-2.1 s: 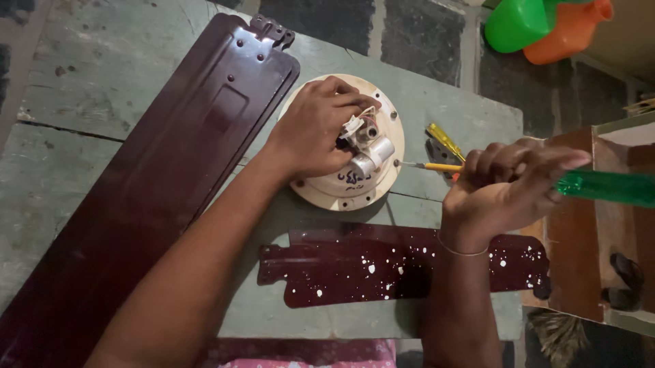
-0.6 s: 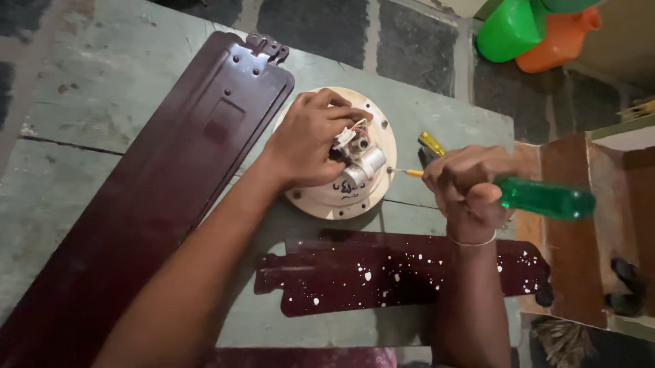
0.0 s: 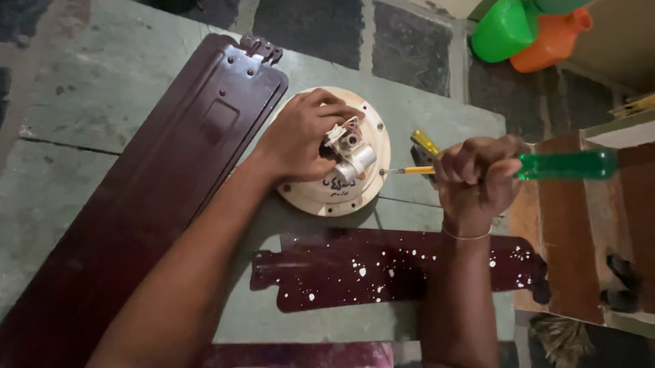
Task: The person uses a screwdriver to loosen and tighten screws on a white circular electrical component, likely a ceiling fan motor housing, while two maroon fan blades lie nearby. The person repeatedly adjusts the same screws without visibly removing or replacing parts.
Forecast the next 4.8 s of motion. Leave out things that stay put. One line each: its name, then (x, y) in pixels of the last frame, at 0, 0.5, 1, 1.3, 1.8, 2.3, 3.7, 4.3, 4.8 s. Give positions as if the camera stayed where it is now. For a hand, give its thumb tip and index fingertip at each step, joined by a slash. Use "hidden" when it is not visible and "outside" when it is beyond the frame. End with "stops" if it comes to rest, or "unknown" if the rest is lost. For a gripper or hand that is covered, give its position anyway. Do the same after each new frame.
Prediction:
white circular fan motor housing: (330, 152) (331, 154) (334, 156) (329, 153) (327, 154) (330, 153) (338, 165) stops
green-handled screwdriver with yellow shaft: (507, 167) (525, 162) (515, 163) (492, 163) (490, 173) (498, 174) (438, 210) (425, 193) (464, 183)
left hand: (331, 156)/(345, 130) (335, 155)/(338, 109) (286, 94)/(305, 77) (277, 80)/(302, 75) (290, 82)/(315, 82) (260, 64)/(287, 70) (355, 162)/(345, 88) (350, 186)/(357, 105) (338, 168)/(340, 101)
right hand: (519, 167)/(482, 171) (448, 153)/(460, 148) (470, 148)/(477, 148) (437, 148)/(454, 142) (441, 152)/(462, 147) (447, 152)/(469, 148) (447, 181)/(407, 154) (399, 159)/(405, 142) (442, 148)/(426, 139)

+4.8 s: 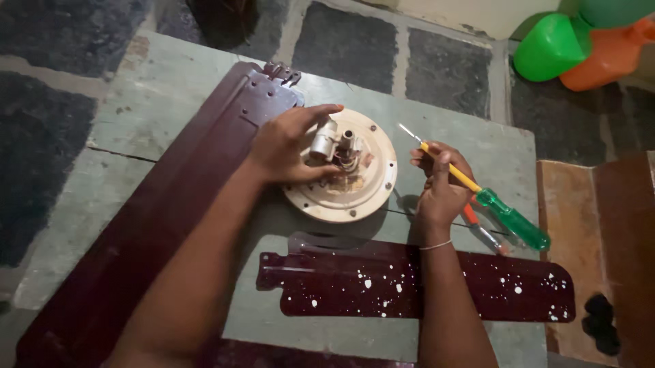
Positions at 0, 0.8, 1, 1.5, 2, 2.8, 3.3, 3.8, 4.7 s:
green-handled screwdriver with yellow shaft: (474, 187) (474, 218) (493, 214) (520, 188) (473, 166) (486, 193) (491, 201) (509, 203) (503, 208)
left hand: (340, 171)/(338, 107) (332, 171)/(337, 114) (330, 151)/(342, 115) (323, 118)/(324, 103) (320, 124)/(332, 106) (313, 120)/(325, 100) (313, 107)/(303, 101) (296, 91)/(295, 74) (316, 115)/(325, 102)
right hand: (447, 151)/(433, 144) (430, 177)/(423, 178) (455, 172)/(438, 177) (497, 159)/(473, 180) (433, 170)/(499, 152) (489, 172)/(505, 162) (498, 186)/(506, 173) (509, 190)/(527, 178) (508, 198)/(537, 187)

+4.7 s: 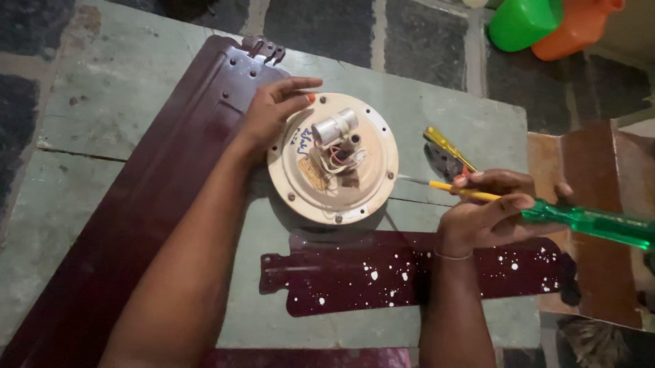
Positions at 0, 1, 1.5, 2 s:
green-handled screwdriver with yellow shaft: (522, 206) (509, 177) (506, 178) (510, 165)
right hand: (532, 198)/(556, 182) (498, 171)/(528, 154) (491, 173)/(549, 155) (478, 156)/(545, 136)

